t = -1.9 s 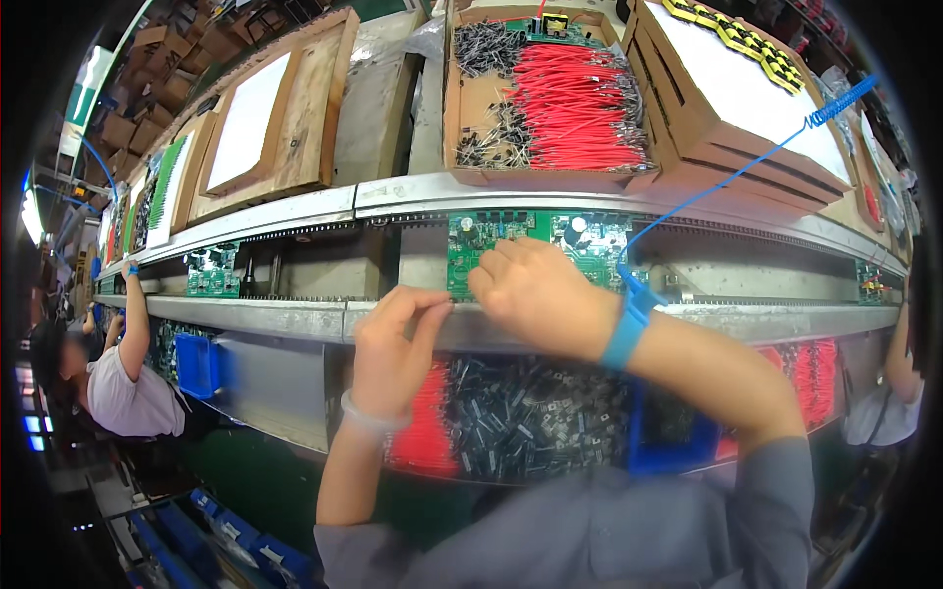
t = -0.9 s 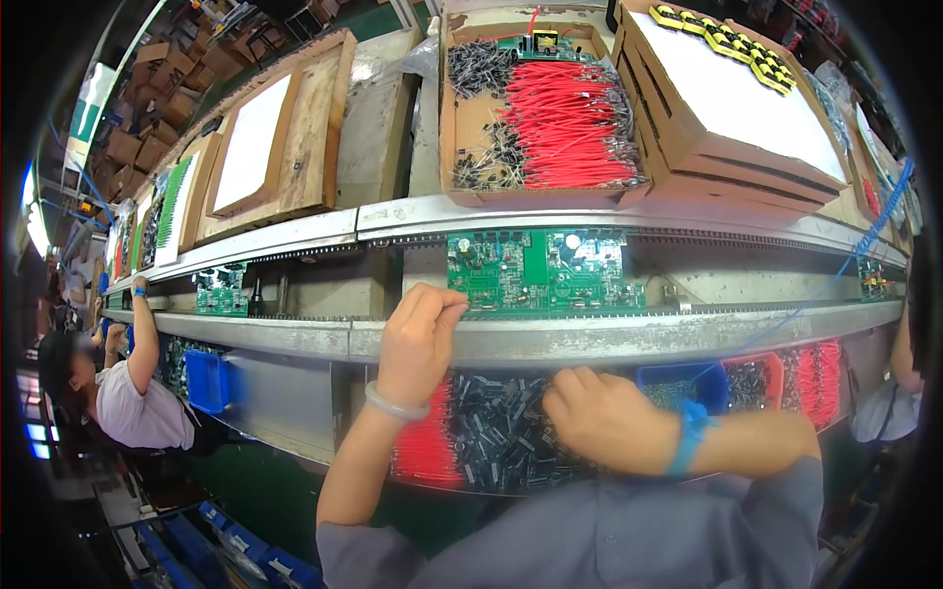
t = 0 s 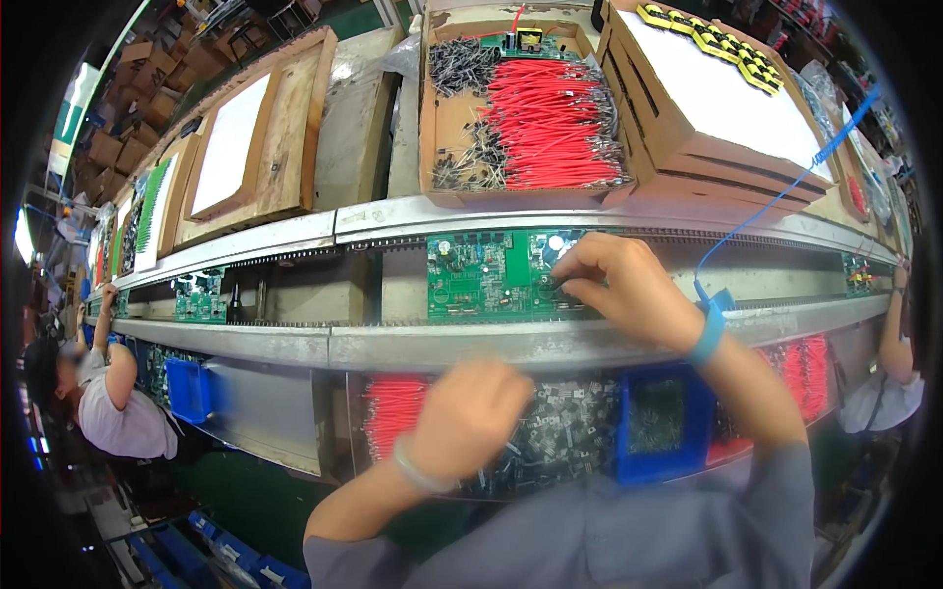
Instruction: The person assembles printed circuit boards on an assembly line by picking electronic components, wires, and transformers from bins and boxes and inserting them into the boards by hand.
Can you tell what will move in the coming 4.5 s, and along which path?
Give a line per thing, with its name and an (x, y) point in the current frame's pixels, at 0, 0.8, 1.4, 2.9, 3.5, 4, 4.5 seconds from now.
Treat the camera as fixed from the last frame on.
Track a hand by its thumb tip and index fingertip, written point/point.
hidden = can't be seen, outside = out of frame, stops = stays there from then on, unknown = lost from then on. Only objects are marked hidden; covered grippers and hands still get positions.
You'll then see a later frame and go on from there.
small black capacitor: hidden (537, 390) (513, 384) (434, 299) (433, 299) (441, 303) (455, 291)
left hand: (512, 400)/(518, 386) (519, 422)/(536, 398) (493, 403)/(510, 376) (430, 308)/(429, 292) (422, 302)/(431, 290) (421, 312)/(439, 296) (433, 314)/(453, 286)
right hand: (572, 288)/(563, 271) (563, 285)/(558, 276) (564, 288)/(553, 280) (564, 316)/(560, 306) (556, 325)/(556, 312) (563, 322)/(560, 310) (570, 299)/(566, 285)

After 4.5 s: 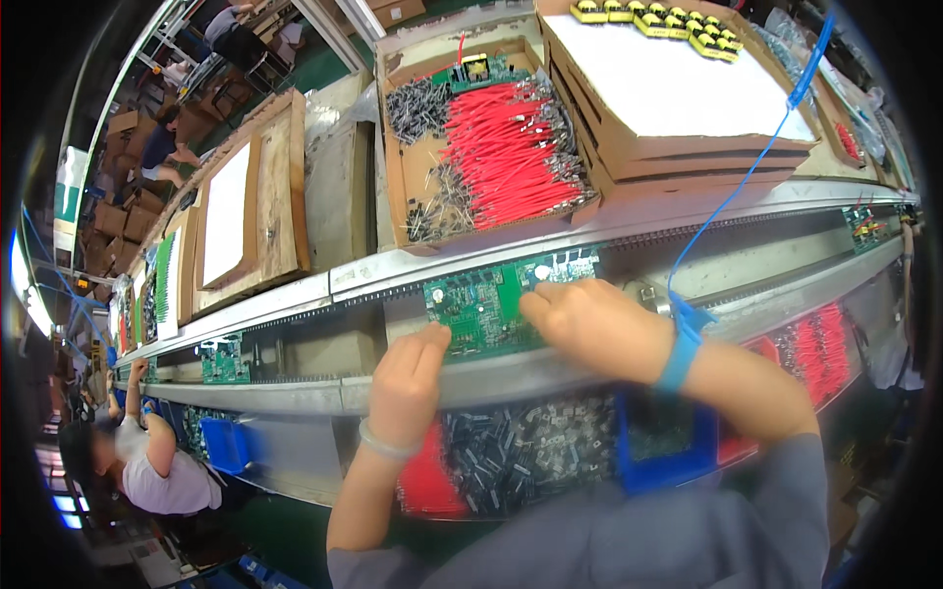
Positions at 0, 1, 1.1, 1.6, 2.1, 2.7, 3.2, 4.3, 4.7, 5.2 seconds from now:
yellow and black transformer: hidden (582, 20) (582, 20) (582, 20) (597, 17) (559, 22) (416, 297) (455, 325) (462, 329) (470, 330)
yellow and black transformer: hidden (747, 47) (747, 47) (705, 40) (706, 37) (706, 33) (651, 191) (560, 304) stops
right hand: (554, 324)/(548, 313) (604, 264)/(613, 231) (641, 182)/(650, 165) (688, 55)/(687, 52) (689, 57)/(687, 45) (702, 61)/(689, 42) (643, 214)/(646, 169) (590, 333)/(564, 303) stops

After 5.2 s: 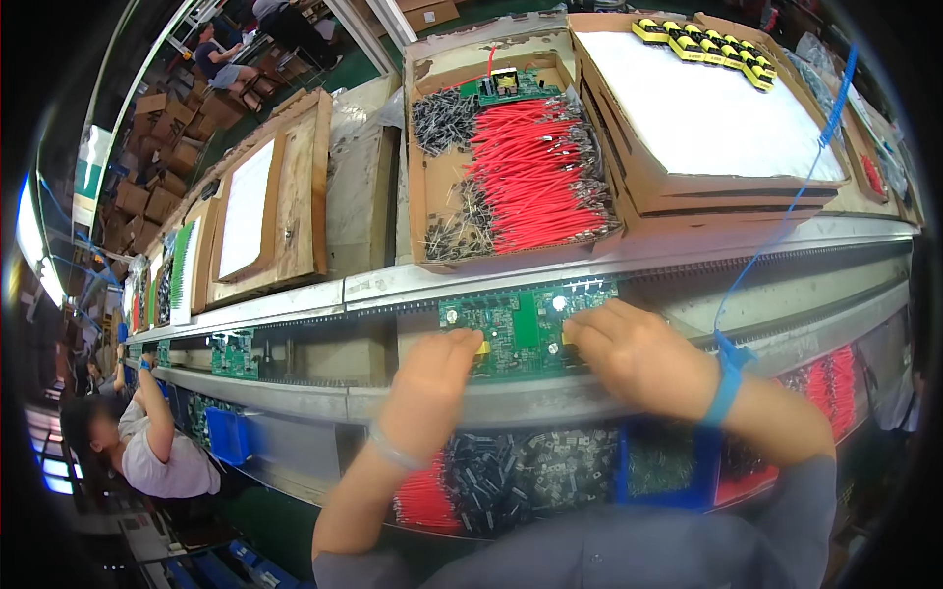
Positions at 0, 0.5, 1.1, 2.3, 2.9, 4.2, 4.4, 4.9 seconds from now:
red wire with metal terminal: hidden hidden hidden hidden hidden (726, 346) (640, 299) (626, 279)
left hand: (456, 372)/(479, 338) (511, 254)/(530, 230) (501, 166)/(507, 157) (550, 289)/(545, 275) (550, 298)/(545, 291) (545, 289)/(533, 280) (498, 289)/(500, 265) (402, 310)/(415, 309)
right hand: (602, 359)/(576, 331) (613, 351)/(588, 313) (779, 391)/(789, 365) (826, 394)/(827, 384) (818, 391)/(818, 384) (723, 360)/(733, 344) (645, 315)/(653, 303) (626, 292)/(635, 284)

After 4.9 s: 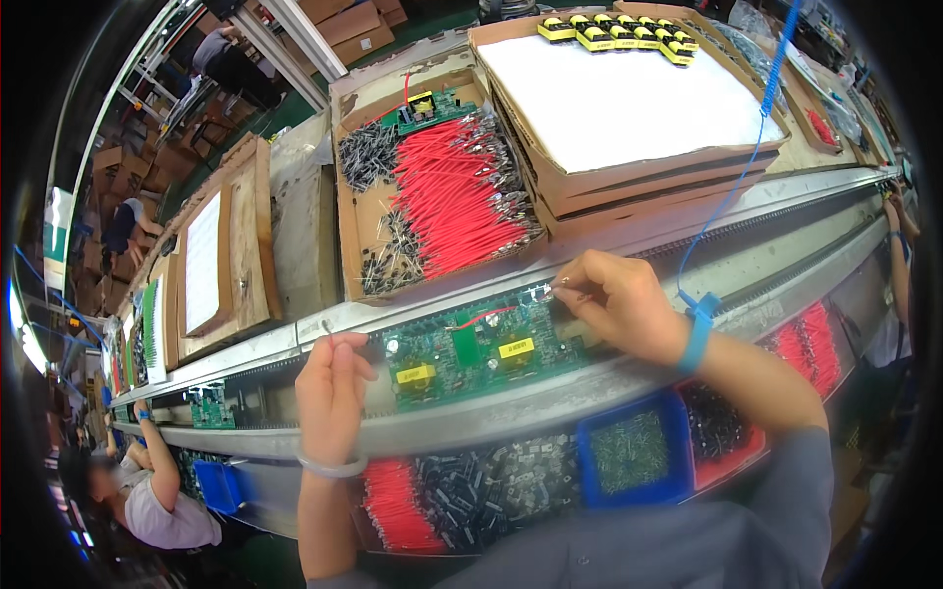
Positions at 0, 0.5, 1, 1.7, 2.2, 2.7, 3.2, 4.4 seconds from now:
red wire with metal terminal: (336, 340) (343, 329) (380, 341) (389, 337) stops
red wire with metal terminal: (560, 283) (557, 288) (515, 295) (497, 294) (450, 288) (450, 279) (450, 285) (505, 290)
red wire with metal terminal: hidden hidden hidden hidden hidden (369, 478) (350, 408) (433, 348)
left hand: (347, 347)/(361, 344) (360, 346)/(364, 330) (397, 341)/(390, 333) (405, 337)/(395, 330) (377, 454)/(371, 438) (384, 490)/(380, 481) (356, 428)/(358, 409) (359, 394)/(362, 384)
right hand: (562, 296)/(569, 286) (568, 296)/(576, 287) (534, 305)/(547, 297) (466, 348)/(492, 346) (458, 326)/(458, 313) (460, 325)/(464, 315) (466, 338)/(463, 318) (794, 362)/(792, 350)

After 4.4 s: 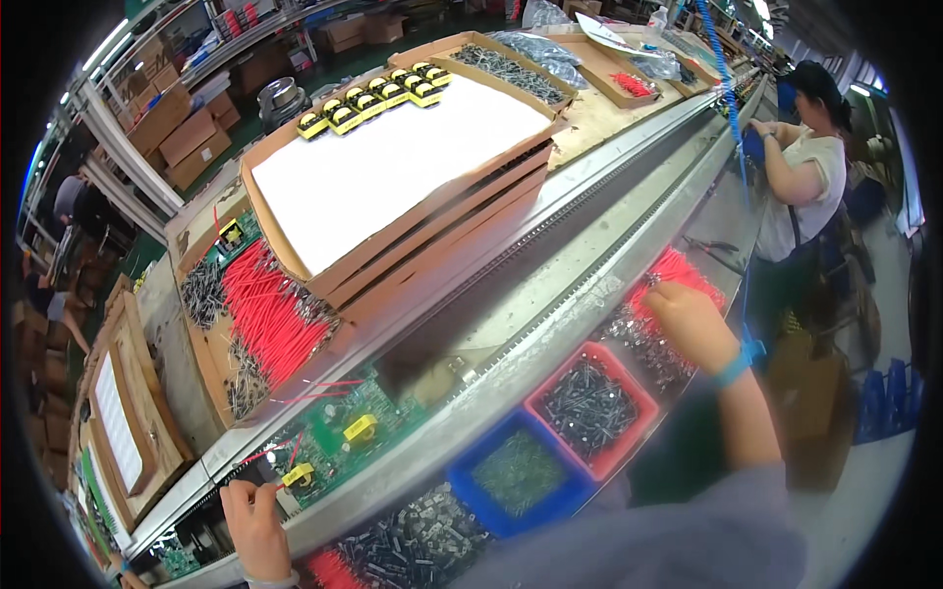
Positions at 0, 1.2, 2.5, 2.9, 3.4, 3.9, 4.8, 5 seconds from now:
green circuit board: (332, 445) (332, 445) (332, 445) (332, 445) (352, 423) (450, 337) (611, 196) (633, 177)
red wire with metal terminal: (651, 284) (697, 252) (409, 384) (471, 332) (570, 243) (662, 157) stops
left hand: (270, 505)/(268, 496) (285, 491)/(284, 478) (300, 493)/(291, 474) (295, 500)/(294, 487) (304, 491)/(301, 457) (378, 433)/(376, 397) (437, 567)/(444, 553) (468, 567)/(452, 557)
right hand: (661, 315)/(655, 306) (698, 270)/(691, 264) (357, 423)/(346, 412) (354, 438)/(346, 426) (380, 448)/(347, 436) (419, 443)/(417, 410) (599, 242)/(597, 240) (622, 219)/(623, 218)

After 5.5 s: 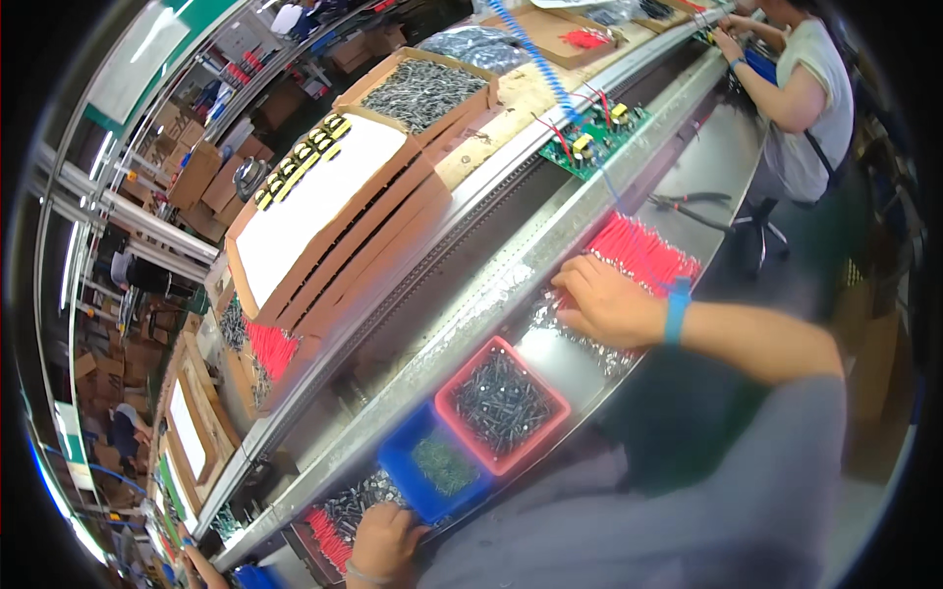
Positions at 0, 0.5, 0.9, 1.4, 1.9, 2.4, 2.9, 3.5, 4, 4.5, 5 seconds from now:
green circuit board: (225, 524) (225, 524) (225, 524) (225, 524) (225, 524) (225, 524) (225, 524) (225, 524) (239, 523) (260, 496) (301, 438)
left hand: (428, 532)/(416, 523) (429, 530)/(419, 524) (424, 530)/(410, 530) (426, 528)/(412, 528) (425, 527)/(412, 528) (420, 530)/(415, 522) (410, 527)/(405, 519) (244, 527)/(243, 529) (233, 512)/(230, 524) (273, 507)/(254, 499) (349, 465)/(317, 426)
right hand: (563, 313)/(562, 284) (554, 318)/(556, 293) (599, 241)/(600, 219) (636, 234)/(627, 217) (646, 220)/(647, 218) (652, 230)/(677, 253) (681, 190)/(682, 184) unknown

